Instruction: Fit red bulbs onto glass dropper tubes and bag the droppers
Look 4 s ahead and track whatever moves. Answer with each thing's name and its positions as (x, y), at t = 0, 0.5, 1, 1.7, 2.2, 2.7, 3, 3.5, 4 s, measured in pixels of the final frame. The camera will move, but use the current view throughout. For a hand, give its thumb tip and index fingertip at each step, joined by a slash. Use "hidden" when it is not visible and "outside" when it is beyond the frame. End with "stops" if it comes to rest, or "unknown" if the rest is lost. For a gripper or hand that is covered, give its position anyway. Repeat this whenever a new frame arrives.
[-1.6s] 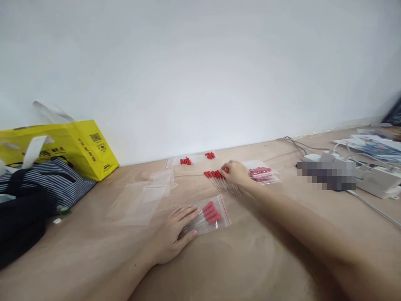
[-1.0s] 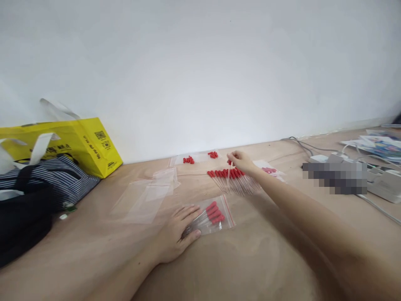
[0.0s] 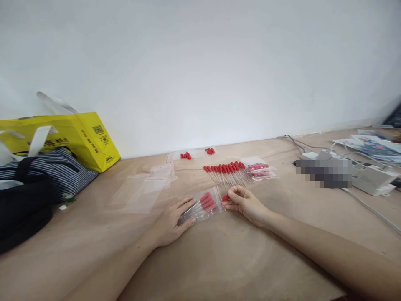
glass dropper with red bulb: (219, 202) (214, 207) (210, 206) (204, 203) hidden hidden hidden hidden hidden
left hand: (194, 219)/(197, 200) (194, 219)/(197, 201) (193, 218)/(196, 201) (190, 214)/(195, 200) (191, 216)/(195, 201) (191, 217)/(196, 201) (192, 219)/(196, 200) (193, 219)/(197, 200) (184, 204)/(191, 193)
right hand: (228, 191)/(231, 196) (225, 202)/(226, 201) (222, 206)/(224, 203) (211, 201)/(213, 198) (210, 206)/(212, 204) (209, 207)/(211, 202) (210, 204)/(210, 204) (208, 204)/(213, 209) (226, 201)/(219, 198)

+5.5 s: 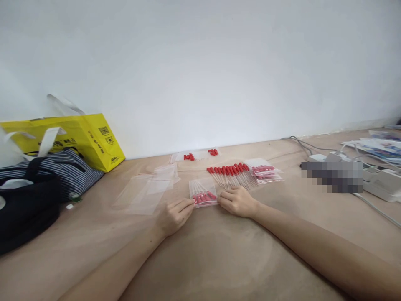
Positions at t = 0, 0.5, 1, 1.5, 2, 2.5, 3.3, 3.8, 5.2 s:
clear zip bag: (203, 193) (202, 191) (202, 194) (201, 195) (195, 192) (262, 156) (273, 179) (275, 175) (286, 180)
clear zip bag: (148, 195) (148, 195) (148, 195) (148, 195) (148, 195) (148, 195) (148, 195) (148, 195) (166, 195)
left hand: (192, 208)/(198, 208) (211, 203)/(215, 203) (195, 207)/(201, 206) (194, 209)/(196, 209) (198, 205)/(203, 195) (182, 199)/(182, 190) (182, 199)/(182, 193) (182, 199)/(183, 194) (156, 211)/(170, 198)
right hand: (220, 201)/(221, 203) (217, 202)/(219, 205) (221, 202)/(220, 205) (220, 201)/(214, 200) (210, 200)/(205, 203) (278, 154)/(275, 161) (273, 182)/(276, 169) (271, 178)/(272, 168) (229, 173)/(230, 177)

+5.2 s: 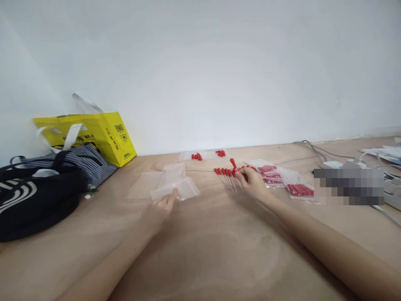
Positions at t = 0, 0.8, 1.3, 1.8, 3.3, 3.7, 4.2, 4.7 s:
clear zip bag: (175, 191) (192, 202) (205, 209) (212, 212) (214, 210) stops
glass dropper with red bulb: (237, 172) (240, 192) (222, 201) (221, 208) (214, 210) stops
glass dropper with red bulb: hidden (220, 177) (220, 177) (220, 177) (220, 177) (220, 177) (216, 175) (248, 191)
right hand: (237, 174)/(238, 179) (246, 183)/(247, 184) (231, 196)/(228, 193) (228, 211)/(227, 206) (226, 206)/(229, 208) (230, 180)/(229, 181) (218, 176)/(220, 177) (243, 185)/(248, 182)

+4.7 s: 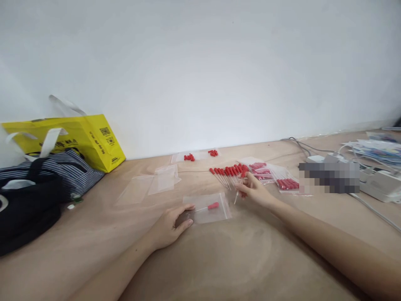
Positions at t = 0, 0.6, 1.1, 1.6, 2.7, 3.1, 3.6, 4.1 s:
glass dropper with red bulb: (239, 189) (240, 191) (225, 201) (210, 210) (208, 206) hidden hidden hidden
glass dropper with red bulb: (216, 176) (216, 176) (216, 176) (216, 176) (224, 172) (240, 191) (222, 200) (209, 207)
right hand: (235, 184)/(240, 181) (236, 188)/(241, 183) (232, 199)/(230, 189) (220, 208)/(226, 202) (222, 157)/(224, 159) (246, 172)/(249, 178) (230, 193)/(232, 193) (219, 209)/(225, 199)

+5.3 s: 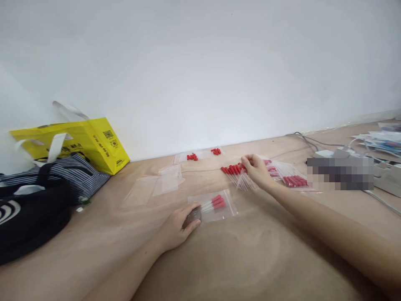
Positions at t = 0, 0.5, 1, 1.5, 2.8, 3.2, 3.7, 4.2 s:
glass dropper with red bulb: (241, 172) (240, 193) (222, 203) (214, 208) hidden hidden hidden hidden
glass dropper with red bulb: hidden hidden hidden hidden (245, 188) (233, 199) (221, 210) (216, 210)
right hand: (241, 158)/(240, 161) (246, 178)/(248, 183) (231, 199)/(235, 198) (224, 208)/(230, 206) (251, 167)/(252, 174) (242, 187)/(243, 191) (232, 210)/(231, 206) (228, 212)/(229, 209)

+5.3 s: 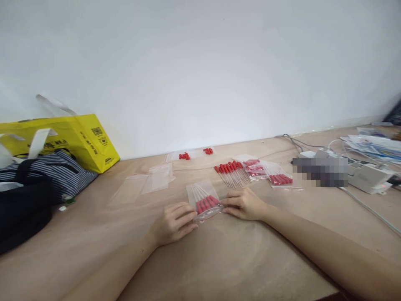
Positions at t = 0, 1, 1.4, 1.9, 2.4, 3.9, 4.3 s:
clear zip bag: (203, 201) (203, 193) (203, 192) (203, 192) (204, 193) (192, 191) (179, 182)
clear zip bag: (157, 180) (157, 180) (157, 180) (157, 180) (157, 180) (157, 181) (149, 174)
left hand: (194, 225)/(198, 219) (193, 209)/(197, 208) (207, 204)/(212, 203) (206, 205)/(211, 205) (195, 205)/(201, 202) (167, 186)/(164, 182) (146, 182)/(148, 179)
right hand: (225, 212)/(218, 206) (220, 201)/(223, 203) (218, 204)/(219, 204) (216, 204)/(218, 206) (220, 203)/(219, 206) (203, 196)/(206, 198) (185, 188)/(185, 190)

